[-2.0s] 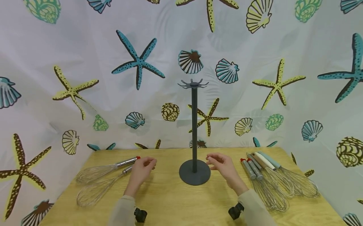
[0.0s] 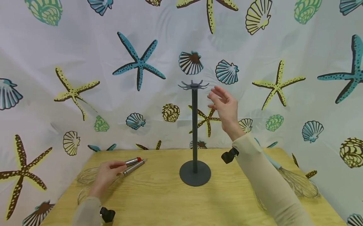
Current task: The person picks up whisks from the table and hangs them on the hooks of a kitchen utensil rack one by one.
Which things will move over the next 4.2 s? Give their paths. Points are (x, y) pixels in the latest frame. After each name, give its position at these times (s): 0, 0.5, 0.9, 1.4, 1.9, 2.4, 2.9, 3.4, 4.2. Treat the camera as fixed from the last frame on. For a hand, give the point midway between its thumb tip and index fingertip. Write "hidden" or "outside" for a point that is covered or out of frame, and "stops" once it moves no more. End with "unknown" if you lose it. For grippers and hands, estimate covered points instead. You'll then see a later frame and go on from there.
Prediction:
steel whisk with metal loop: (118, 178) (118, 178) (118, 178) (119, 180) (117, 181) (119, 181) (120, 178) (128, 172) (138, 161)
left hand: (123, 159) (120, 160) (125, 161) (128, 165) (127, 167) (129, 167) (130, 162) (133, 156) (141, 145)
right hand: (199, 93) (196, 88) stops

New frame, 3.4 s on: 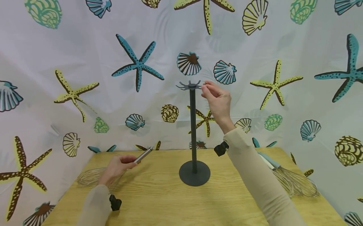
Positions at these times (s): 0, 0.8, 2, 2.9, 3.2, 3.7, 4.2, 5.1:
steel whisk with metal loop: (126, 171) (136, 159) (150, 139) (164, 121) (167, 117) (170, 114) (173, 113) (180, 119)
left hand: (133, 156) (140, 146) (149, 129) (160, 112) (162, 107) (166, 104) (168, 105) (173, 109)

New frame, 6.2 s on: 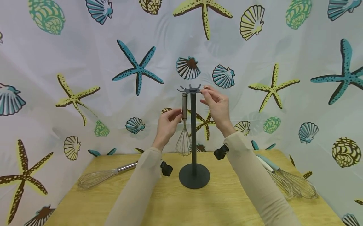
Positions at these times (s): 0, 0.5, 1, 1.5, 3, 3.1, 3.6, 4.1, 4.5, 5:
left hand: (173, 112) (165, 121) (153, 136) (146, 144) (124, 159) (123, 160) (122, 163) (123, 166) (124, 166) (127, 163)

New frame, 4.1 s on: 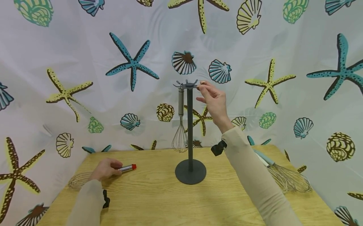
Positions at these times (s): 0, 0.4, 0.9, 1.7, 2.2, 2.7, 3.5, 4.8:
steel whisk with red tip: (106, 173) (106, 173) (109, 171) (123, 160) (138, 153) (149, 149) (157, 131) (170, 113)
left hand: (119, 163) (119, 164) (123, 160) (133, 143) (142, 138) (147, 133) (153, 119) (165, 100)

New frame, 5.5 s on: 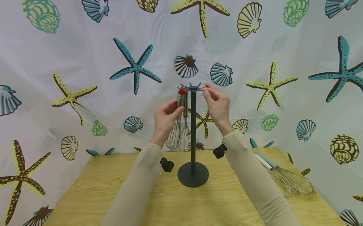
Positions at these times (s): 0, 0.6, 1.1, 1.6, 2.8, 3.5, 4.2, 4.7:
steel whisk with red tip: hidden hidden hidden hidden (253, 182) (252, 181) (247, 183) (243, 186)
left hand: (172, 105) (173, 105) (167, 95) (166, 89) stops
right hand: (192, 92) (191, 92) (193, 91) (206, 106) (220, 150) (229, 163) (227, 167) (222, 171)

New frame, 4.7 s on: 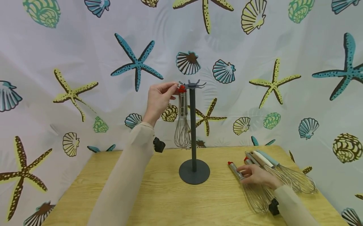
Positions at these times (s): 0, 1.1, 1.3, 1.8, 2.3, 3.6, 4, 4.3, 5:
steel whisk with red tip: (244, 184) (234, 156) (232, 151) (224, 145) (217, 140) (194, 126) (192, 126) (191, 126) (186, 123)
right hand: (223, 169) (218, 144) (217, 140) (210, 136) (202, 133) (180, 121) (179, 120) (179, 120) (173, 117)

